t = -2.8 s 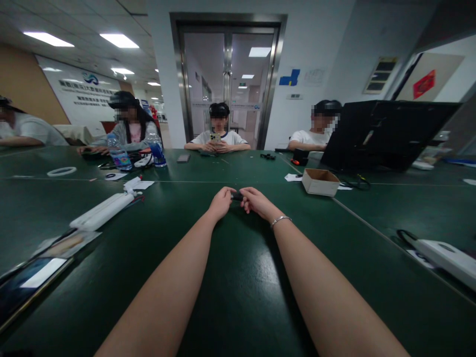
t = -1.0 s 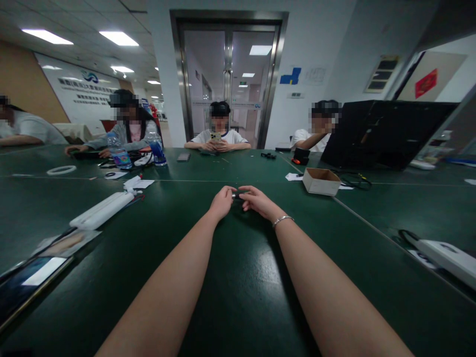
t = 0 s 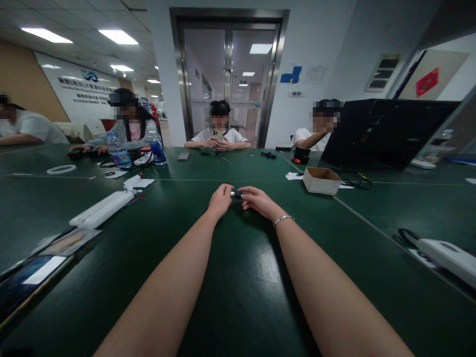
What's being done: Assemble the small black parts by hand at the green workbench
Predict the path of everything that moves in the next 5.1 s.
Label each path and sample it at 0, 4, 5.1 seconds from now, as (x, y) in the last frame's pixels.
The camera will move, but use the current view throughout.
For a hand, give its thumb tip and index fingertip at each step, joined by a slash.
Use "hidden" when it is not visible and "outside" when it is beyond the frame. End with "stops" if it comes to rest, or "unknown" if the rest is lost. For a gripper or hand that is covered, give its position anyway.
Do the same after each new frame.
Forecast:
small black plastic part with metal tip: (237, 194) (238, 206) (235, 194)
left hand: (230, 186)/(232, 189) (237, 197)/(234, 202) (231, 194)/(229, 192)
right hand: (241, 197)/(238, 192) (293, 221)/(290, 204) (238, 197)/(239, 190)

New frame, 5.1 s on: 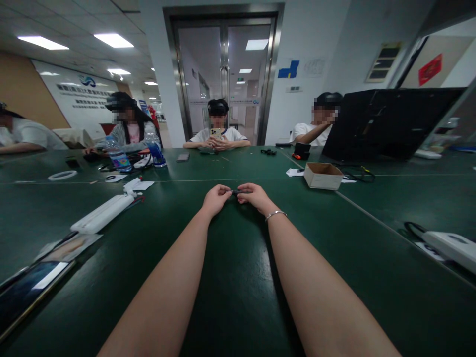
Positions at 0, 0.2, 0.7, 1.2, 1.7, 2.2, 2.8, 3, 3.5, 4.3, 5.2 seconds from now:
left hand: (231, 193)/(229, 191) (232, 194)/(230, 191) (231, 193)/(230, 192) (230, 192)/(229, 195) (228, 188)/(225, 200) (228, 189)/(226, 199) (232, 190)/(229, 191) (232, 188)/(228, 193) (228, 186)/(227, 198) (229, 186)/(227, 196) (226, 188)/(227, 185)

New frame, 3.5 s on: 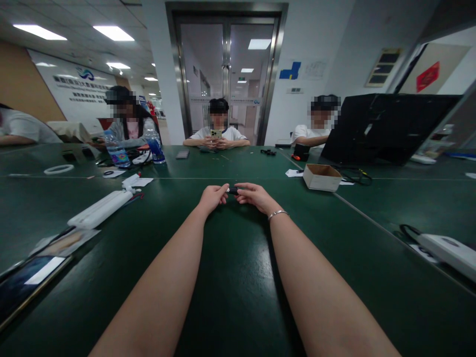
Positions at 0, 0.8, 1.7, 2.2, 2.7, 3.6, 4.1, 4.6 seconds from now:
left hand: (229, 184)/(227, 197) (229, 185)/(227, 195) (226, 187)/(227, 184) (226, 189)/(229, 186) stops

